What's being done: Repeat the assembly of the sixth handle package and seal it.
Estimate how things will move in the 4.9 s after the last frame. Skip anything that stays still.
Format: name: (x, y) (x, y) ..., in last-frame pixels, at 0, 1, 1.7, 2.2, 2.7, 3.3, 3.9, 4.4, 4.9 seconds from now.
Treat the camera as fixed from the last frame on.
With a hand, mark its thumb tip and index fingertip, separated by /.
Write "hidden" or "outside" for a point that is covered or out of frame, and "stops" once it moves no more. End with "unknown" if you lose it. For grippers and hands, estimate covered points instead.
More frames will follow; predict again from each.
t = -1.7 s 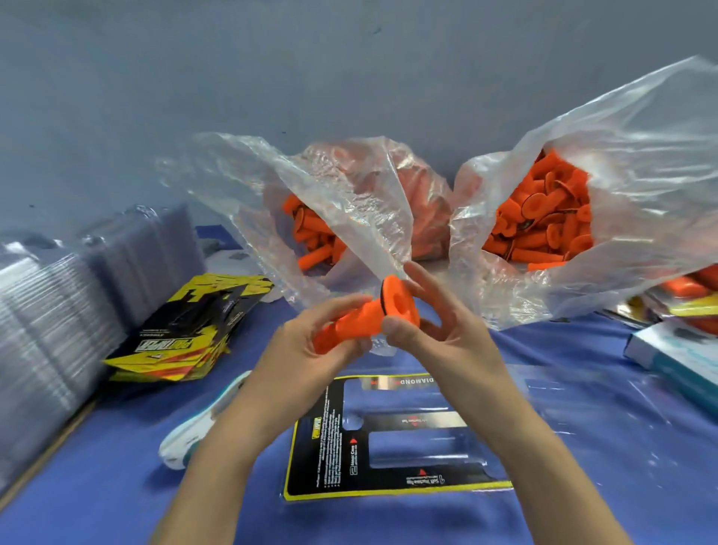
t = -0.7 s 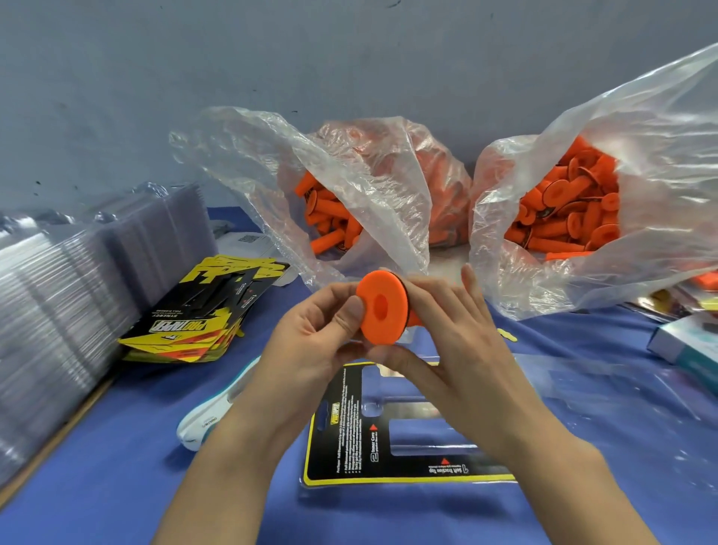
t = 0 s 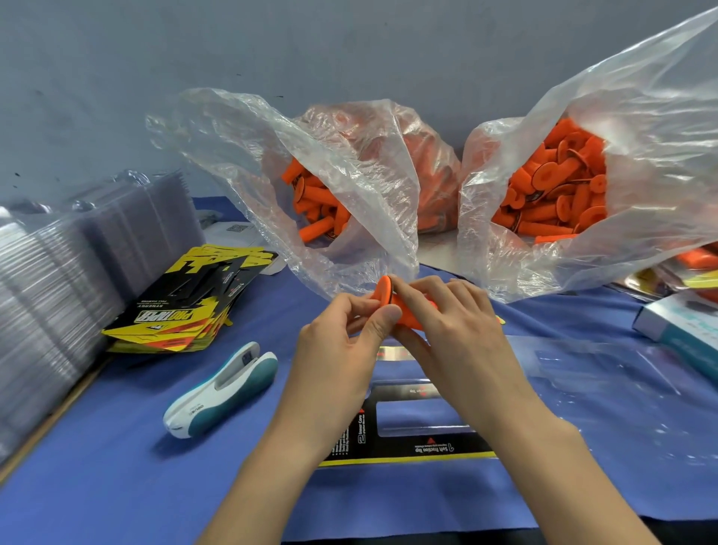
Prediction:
orange rubber handle grip: (408, 310) (410, 357) (412, 370) stops
orange rubber handle grip: hidden hidden hidden hidden hidden hidden hidden (554, 170) (483, 265)
left hand: (396, 304)/(394, 306) (360, 337)/(353, 375) (368, 355)/(372, 379) (365, 357)/(346, 391) (377, 326)/(358, 348) (540, 221)/(537, 231) (559, 243)/(561, 232) (537, 205)/(525, 193) (454, 275)/(445, 231)
right hand: (391, 317)/(396, 277) (458, 366)/(448, 339) (458, 371)/(450, 355) (452, 377)/(445, 360) (474, 329)/(461, 331) (573, 257)/(578, 285) (595, 252)/(579, 264) (574, 212)/(567, 204) (454, 273)/(456, 258)

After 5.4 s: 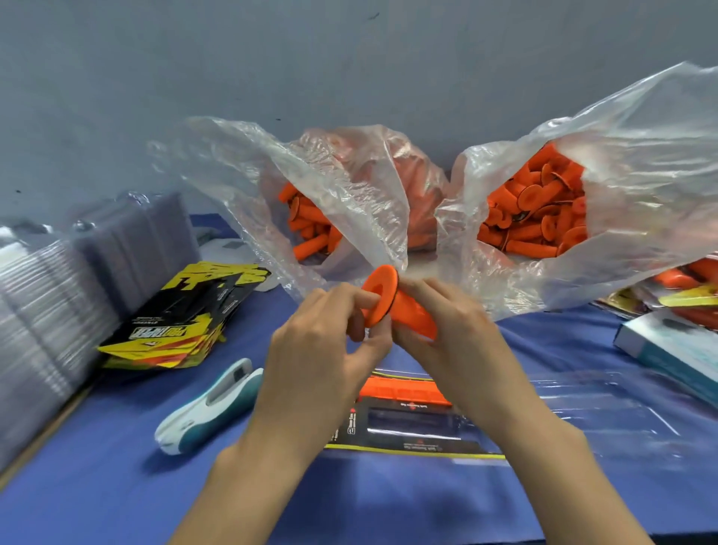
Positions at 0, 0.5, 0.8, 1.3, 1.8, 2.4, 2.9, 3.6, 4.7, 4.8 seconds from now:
orange rubber handle grip: (404, 308) (411, 307) (413, 327) (433, 357) (437, 356) (447, 427) (446, 432) (441, 442) (436, 446) (436, 447)
left hand: (391, 320)/(377, 313) (384, 303)/(373, 301) (394, 324)/(368, 330) (435, 308)/(443, 294) (431, 375)/(427, 345) (440, 431)/(439, 398) (427, 428)/(425, 415) (413, 438)/(417, 436) (409, 441)/(408, 438) (408, 445)/(408, 439)
right hand: (382, 322)/(380, 281) (389, 328)/(393, 276) (394, 346)/(390, 296) (427, 344)/(445, 269) (505, 354)/(481, 345) (488, 406)/(477, 398) (484, 424)/(470, 407) (502, 375)/(486, 393) (566, 444)/(585, 407) (529, 441)/(538, 412)

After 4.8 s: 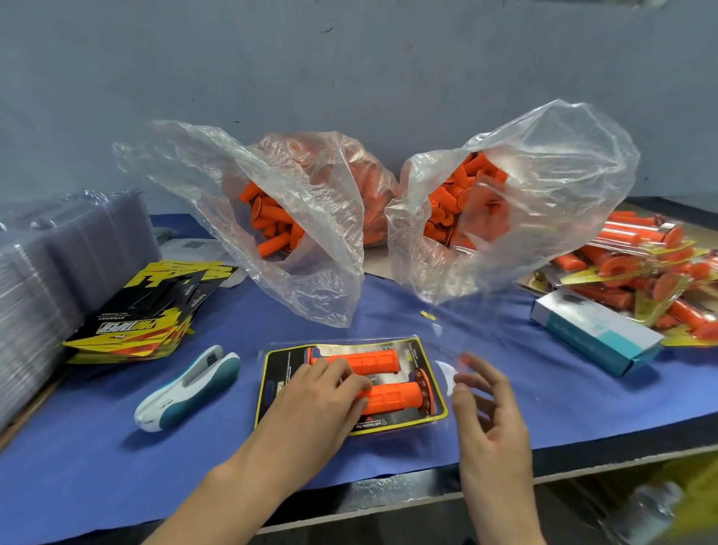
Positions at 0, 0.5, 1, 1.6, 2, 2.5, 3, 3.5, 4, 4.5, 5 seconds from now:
orange rubber handle grip: (357, 363) (357, 363) (357, 363) (361, 359) (371, 358) (371, 361) (369, 361) (368, 369) (363, 363) (365, 363) (359, 366)
clear clamshell package with printed card: (361, 383) (342, 376) (344, 388) (358, 385) (366, 383) (367, 386) (366, 386) (368, 396) (361, 389) stops
left hand: (365, 397)/(365, 396) (260, 383)/(287, 385) (265, 357)/(260, 355) (277, 385)/(281, 370) (264, 368)/(287, 367) (288, 379)/(288, 388) (268, 375)/(289, 387) (287, 378)/(284, 389) (291, 349)/(296, 367) (301, 339)/(301, 343) (394, 321)/(394, 318)
right hand: (455, 382)/(458, 357) (407, 419)/(390, 399) (398, 433)/(386, 426) (419, 340)/(414, 356) (429, 354)/(415, 356) (427, 349)/(410, 344) (429, 348)/(409, 342) (423, 352)/(420, 370) (407, 339)/(399, 340) (394, 334)/(411, 334) (394, 336)/(400, 330)

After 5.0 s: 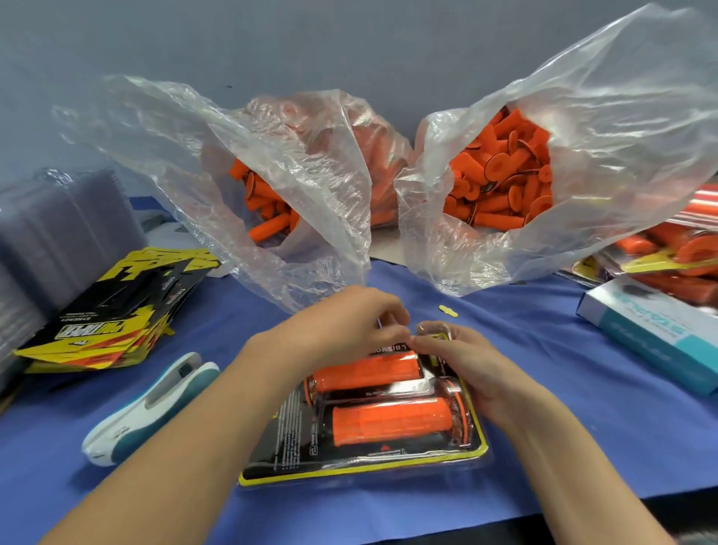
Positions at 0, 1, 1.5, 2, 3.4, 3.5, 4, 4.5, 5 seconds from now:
orange rubber handle grip: (365, 372) (369, 363) (377, 359) (383, 358) (385, 354) (385, 356) (394, 352) (374, 352) (378, 348)
orange rubber handle grip: (396, 421) (398, 409) (405, 402) (405, 404) (416, 392) (416, 394) (424, 390) (405, 383) (408, 381)
clear clamshell package with printed card: (365, 405) (365, 394) (372, 388) (377, 388) (381, 377) (381, 378) (391, 374) (376, 370) (374, 367)
white and teal stapler: (149, 409) (149, 409) (149, 409) (149, 409) (149, 409) (149, 409) (149, 409) (149, 409) (175, 386)
left hand: (405, 325)/(405, 320) (345, 336)/(342, 340) (303, 333)/(308, 338) (314, 306)/(336, 289) (406, 438)/(406, 436) (412, 441)/(411, 440) (314, 438)/(314, 437) (298, 419)/(299, 411) (199, 389)/(170, 397)
right hand: (405, 343)/(412, 334) (420, 334)/(413, 326) (431, 333)/(425, 324) (438, 332)/(430, 325) (439, 440)/(433, 426) (453, 440)/(439, 432) (467, 426)/(453, 418) (365, 424)/(345, 417) (351, 411)/(338, 403)

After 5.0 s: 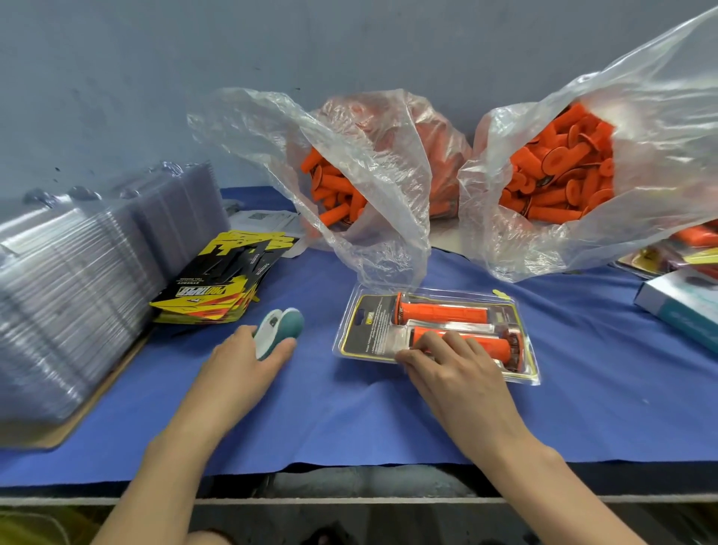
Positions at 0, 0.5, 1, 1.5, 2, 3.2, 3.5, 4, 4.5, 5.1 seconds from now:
orange rubber handle grip: (443, 314) (445, 312) (439, 314) (438, 316) (440, 317) (437, 319) (435, 334) (443, 340) (428, 343) (430, 338)
orange rubber handle grip: (469, 343) (471, 341) (465, 346) (463, 346) (465, 349) (470, 345) (479, 354) (489, 332) (436, 315) (413, 314)
clear clamshell package with printed card: (438, 331) (438, 330) (433, 333) (433, 335) (436, 336) (437, 335) (437, 358) (460, 370) (446, 340) (431, 331)
white and teal stapler: (269, 337) (338, 399) (352, 378) (349, 382) (355, 394) (270, 344) (259, 359) stops
left hand: (292, 338)/(268, 345) (360, 356)/(374, 395) (366, 325)/(379, 376) (367, 332)/(381, 370) (372, 336)/(385, 380) (294, 337)/(250, 339) (305, 317)/(283, 294) (400, 371)/(401, 377) (466, 389)/(481, 396) (476, 365)/(493, 366)
right hand: (416, 368)/(406, 359) (415, 360)/(405, 354) (408, 364)/(402, 365) (408, 364)/(400, 366) (389, 367)/(375, 328) (392, 358)/(384, 360) (406, 399)/(402, 401) (539, 425)/(484, 400) (487, 366)/(473, 348) (509, 392)/(489, 371)

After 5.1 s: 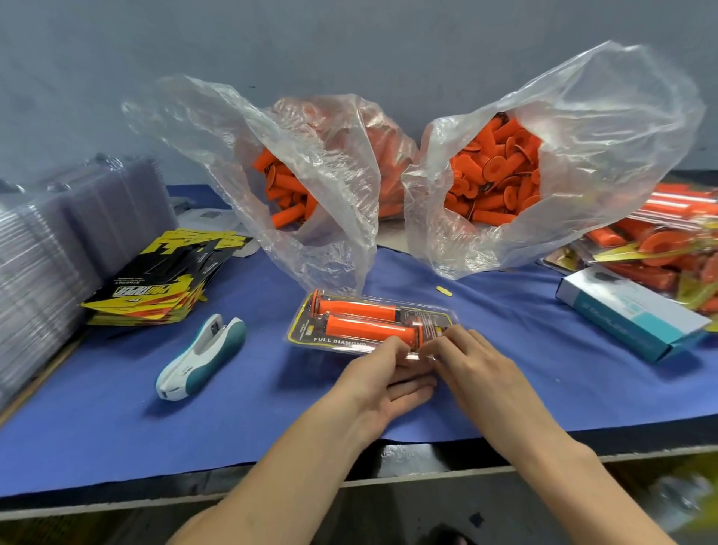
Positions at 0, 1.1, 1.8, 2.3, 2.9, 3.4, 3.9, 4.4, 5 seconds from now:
orange rubber handle grip: (372, 331) (366, 331) (350, 326) (353, 325) (354, 322) (354, 321) (354, 324) (353, 325) (360, 325)
orange rubber handle grip: (357, 309) (351, 307) (347, 303) stops
white and teal stapler: (201, 357) (201, 357) (201, 357) (224, 339) (300, 384) (318, 376) (325, 370) (325, 373) (333, 375)
left hand: (414, 355)/(428, 355) (338, 342)/(337, 340) (324, 333)/(328, 339) (251, 344)/(206, 325) (316, 332)/(336, 370) (339, 326)/(356, 359) (347, 318)/(360, 353) (348, 323)/(359, 356) (353, 325)/(364, 361)
right hand: (444, 379)/(426, 360) (432, 361)/(438, 362) (373, 343)/(379, 347) (373, 340)/(377, 349) (373, 337)/(377, 343) (372, 340)/(374, 346) (370, 345)/(372, 352) (370, 345)/(372, 354) (380, 362)/(369, 376)

